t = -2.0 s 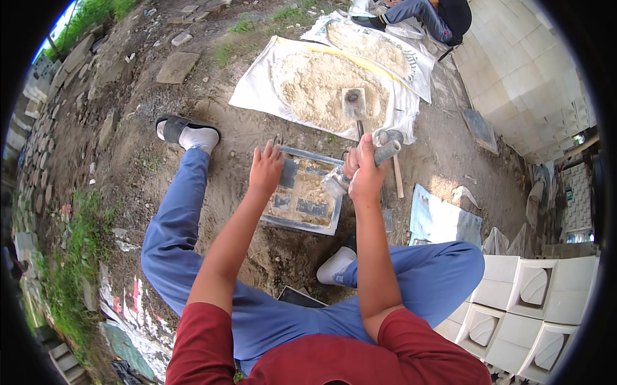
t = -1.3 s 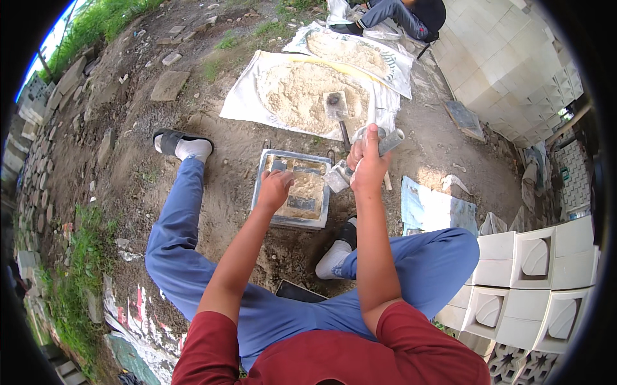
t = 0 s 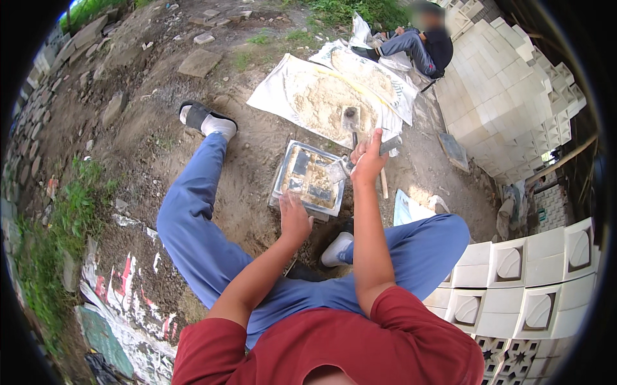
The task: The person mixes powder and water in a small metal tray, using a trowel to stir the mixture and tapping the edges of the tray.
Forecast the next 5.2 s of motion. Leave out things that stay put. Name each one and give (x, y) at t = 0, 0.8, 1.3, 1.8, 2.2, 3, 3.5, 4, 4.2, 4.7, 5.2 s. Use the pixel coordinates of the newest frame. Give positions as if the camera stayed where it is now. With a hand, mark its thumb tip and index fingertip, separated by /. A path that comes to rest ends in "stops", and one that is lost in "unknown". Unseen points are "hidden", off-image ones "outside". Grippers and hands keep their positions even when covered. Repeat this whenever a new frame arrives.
metal tamper with square head and pipe handle: (361, 159) (378, 173) (369, 165) (340, 166) (339, 165) (347, 171) (347, 170) (346, 170) (345, 170) (345, 168) (362, 153)
left hand: (313, 217)/(297, 194) (320, 191)/(313, 171) (309, 171)/(301, 153) (307, 174)/(295, 152) (306, 181)/(308, 173) (306, 172)/(307, 169) (305, 174)/(308, 168) (307, 171)/(302, 171) (306, 176)/(301, 175) (310, 177)/(304, 177) (293, 163)/(288, 149)
right hand: (379, 128)/(372, 142) (398, 147)/(389, 164) (379, 143)/(375, 163) (335, 148)/(336, 162) (333, 148)/(335, 163) (350, 153)/(348, 171) (353, 153)/(350, 172) (352, 153)/(350, 170) (351, 151)/(348, 169) (352, 150)/(349, 168) (367, 135)/(365, 156)

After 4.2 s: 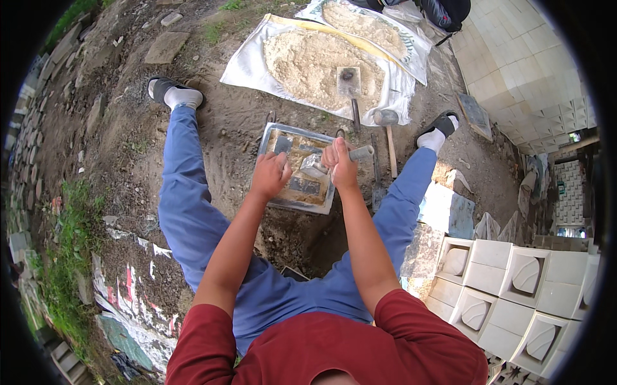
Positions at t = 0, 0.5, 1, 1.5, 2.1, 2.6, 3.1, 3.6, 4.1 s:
metal tamper with square head and pipe handle: (334, 161) (334, 159) (350, 146) (313, 148) (320, 144) (319, 143) (307, 154) (307, 159) (301, 161)
left hand: (289, 166)/(284, 165) (295, 167)/(287, 168) (273, 152)/(266, 136) (273, 153)/(259, 135) (277, 154)/(262, 144) stops
right hand: (341, 136)/(339, 159) (341, 135)/(339, 158) (356, 119)/(356, 148) (312, 125)/(315, 147) (313, 124)/(317, 145) (316, 122)/(320, 143) (300, 136)/(306, 155) (292, 146)/(301, 162) (291, 146)/(300, 161)

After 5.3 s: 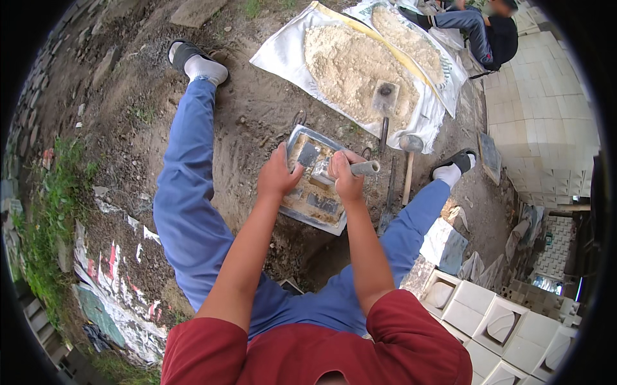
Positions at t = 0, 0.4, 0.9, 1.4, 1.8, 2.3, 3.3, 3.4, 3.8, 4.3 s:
metal tamper with square head and pipe handle: (341, 171) (352, 172) (344, 169) (359, 177) (348, 176) (343, 170) (349, 181) (343, 183) (355, 189) (351, 189)
left hand: (299, 164)/(281, 144) (297, 165)/(279, 144) (297, 166)/(281, 145) (307, 166)/(294, 135) stops
right hand: (343, 150)/(344, 172) (353, 151)/(353, 172) (346, 151)/(347, 172) (353, 161)/(356, 180) (344, 161)/(351, 180) (343, 151)/(347, 172) (347, 164)/(350, 185) (348, 165)/(351, 186) (353, 173)/(357, 193) (352, 173)/(352, 194)

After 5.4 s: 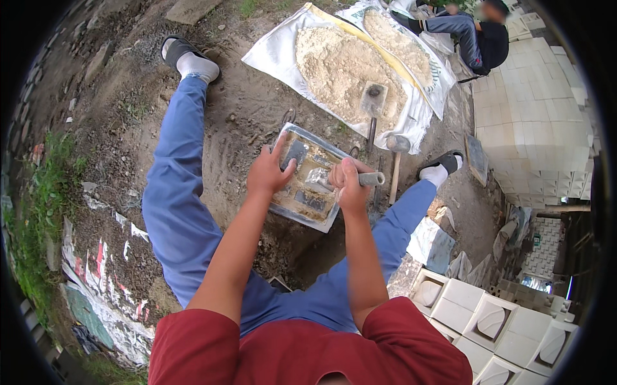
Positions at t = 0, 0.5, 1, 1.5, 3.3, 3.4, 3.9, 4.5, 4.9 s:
metal tamper with square head and pipe handle: (341, 179) (327, 174) (330, 175) (329, 173) (349, 191) (351, 191) (345, 182) (342, 184) (364, 178)
left hand: (292, 163)/(285, 133) (280, 150)/(271, 131) (280, 149)/(273, 133) (282, 150)/(274, 136) (290, 158)/(269, 138) stops
right hand: (339, 158)/(340, 180) (322, 157)/(325, 177) (329, 158)/(332, 179) (333, 152)/(334, 175) (354, 171)/(355, 191) (348, 172)/(349, 191) (341, 165)/(341, 181) (342, 165)/(343, 184) (369, 157)/(366, 181)

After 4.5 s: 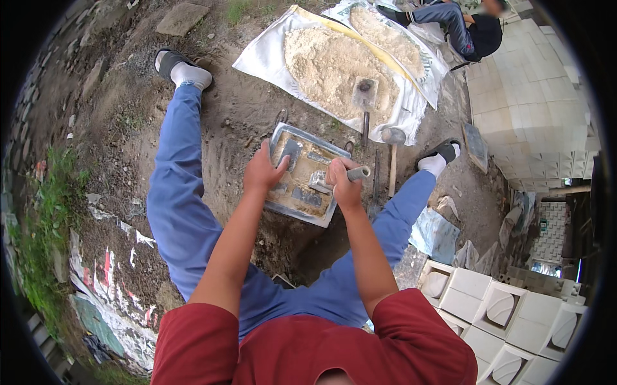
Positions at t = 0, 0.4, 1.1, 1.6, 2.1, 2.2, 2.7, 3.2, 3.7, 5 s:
metal tamper with square head and pipe handle: (336, 178) (357, 170) (335, 175) (333, 168) (338, 167) (338, 168) (391, 222) (392, 225) (381, 215) (370, 211)
left hand: (288, 157)/(267, 140) (287, 158)/(266, 141) (287, 157)/(269, 141) (284, 156)/(268, 143) (284, 156)/(268, 132) (288, 161)/(278, 134) (308, 175)/(302, 145) (330, 188)/(325, 158) (332, 198)/(332, 167) (327, 194)/(321, 172)
right hand: (335, 159)/(337, 178) (359, 148)/(359, 173) (329, 153)/(327, 169) (322, 153)/(322, 167) (326, 150)/(329, 165) (328, 153)/(330, 169) (404, 211)/(394, 227) (394, 207)/(388, 223) (378, 195)/(372, 212) (366, 191)/(362, 207)

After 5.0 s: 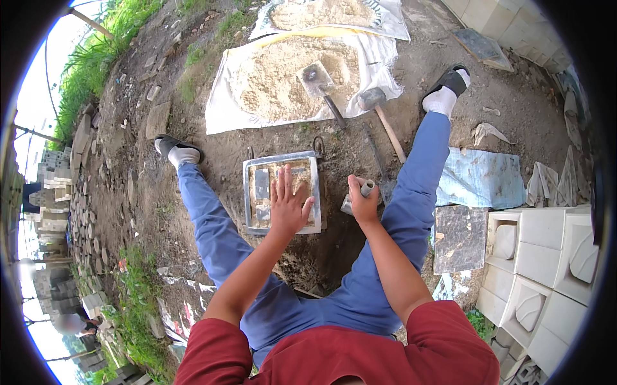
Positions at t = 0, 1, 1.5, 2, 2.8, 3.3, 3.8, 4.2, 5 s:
metal tamper with square head and pipe handle: (358, 197) (355, 194) (344, 181) (338, 183) stops
left hand: (312, 200)/(301, 182) (312, 185)/(296, 164) (274, 211)/(258, 191) (286, 184)/(274, 163) (270, 191)/(255, 171) (272, 190)/(262, 169) (227, 209)/(228, 197) (270, 219)/(251, 200) (286, 235)/(273, 222)
right hand: (350, 177)/(356, 195) (346, 166)/(351, 184) (340, 169)/(348, 160) (304, 195)/(320, 170) (276, 207)/(274, 175) (297, 200)/(311, 173) (254, 195)/(252, 166) (301, 193)/(307, 167) (339, 171)/(347, 159)

